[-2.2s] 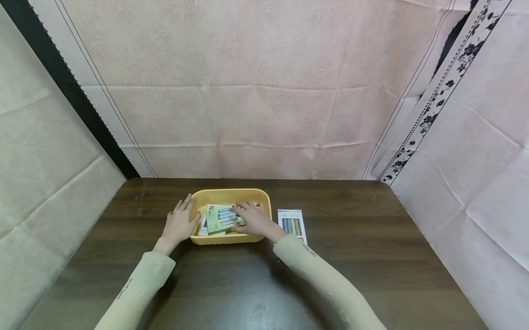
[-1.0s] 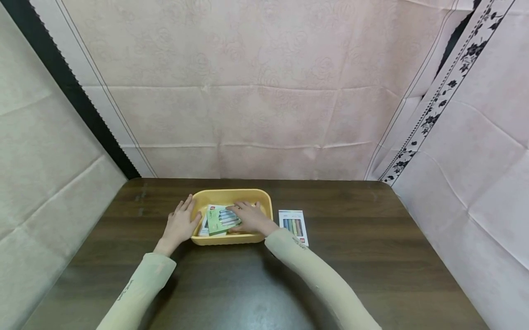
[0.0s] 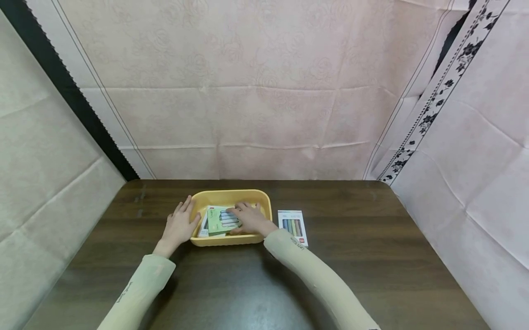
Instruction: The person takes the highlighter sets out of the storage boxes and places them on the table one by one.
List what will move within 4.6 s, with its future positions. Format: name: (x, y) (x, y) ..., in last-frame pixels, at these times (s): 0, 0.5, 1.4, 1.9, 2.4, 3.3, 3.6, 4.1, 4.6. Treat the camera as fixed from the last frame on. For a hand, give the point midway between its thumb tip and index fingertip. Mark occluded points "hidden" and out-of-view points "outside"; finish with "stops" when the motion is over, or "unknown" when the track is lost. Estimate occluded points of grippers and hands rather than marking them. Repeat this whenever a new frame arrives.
green panda highlighter pack: (226, 219) (227, 220) (228, 221) (229, 221) (230, 221) (231, 221) (232, 221) (234, 218) (237, 216)
right hand: (226, 221) (228, 222) (229, 222) (231, 220) (232, 221) (232, 220) (233, 220) (235, 218) (238, 216)

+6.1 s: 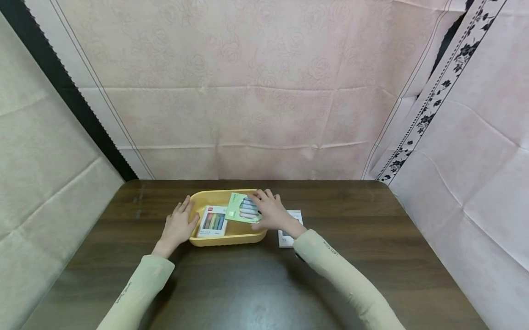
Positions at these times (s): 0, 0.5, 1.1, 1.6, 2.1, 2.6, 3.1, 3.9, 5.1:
green panda highlighter pack: (246, 209) (247, 210) (251, 211) (258, 212) (264, 212) (271, 213) (276, 216) (287, 219) (302, 219)
right hand: (247, 210) (249, 211) (253, 213) (259, 213) (266, 214) (272, 215) (277, 217) (289, 221) (301, 223)

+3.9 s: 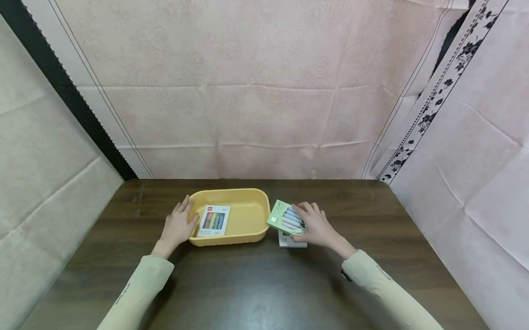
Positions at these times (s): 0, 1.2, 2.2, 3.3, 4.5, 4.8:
green panda highlighter pack: (288, 219) (302, 219) (313, 221) (322, 221) stops
right hand: (289, 221) (301, 223) (314, 222) (322, 222) (320, 224) (321, 229)

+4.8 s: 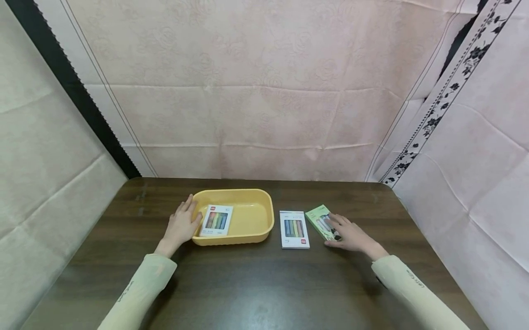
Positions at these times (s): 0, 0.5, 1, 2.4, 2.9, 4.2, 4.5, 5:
right hand: (323, 230) (326, 234) (323, 234) (318, 236) stops

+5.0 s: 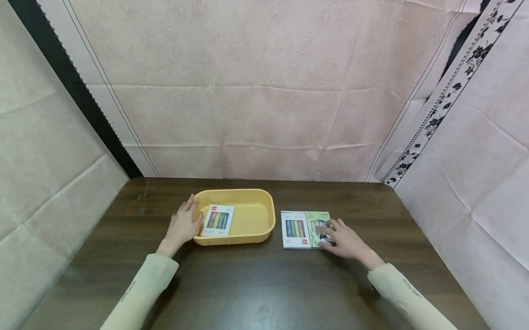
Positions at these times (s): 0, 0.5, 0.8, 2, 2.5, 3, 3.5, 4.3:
right hand: (315, 237) (316, 235) (315, 233) (305, 228) (298, 222) (288, 218) (275, 218) (261, 216)

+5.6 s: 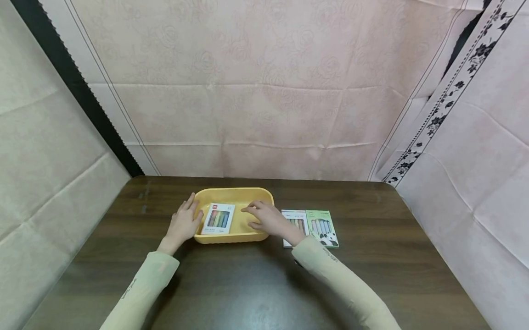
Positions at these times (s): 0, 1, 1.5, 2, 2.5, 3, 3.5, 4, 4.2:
white highlighter pack: (218, 219) (218, 219) (218, 219) (218, 219) (219, 219) (224, 218) (229, 219) stops
right hand: (243, 217) (227, 221) (225, 223) (224, 226) (225, 226) (230, 226) stops

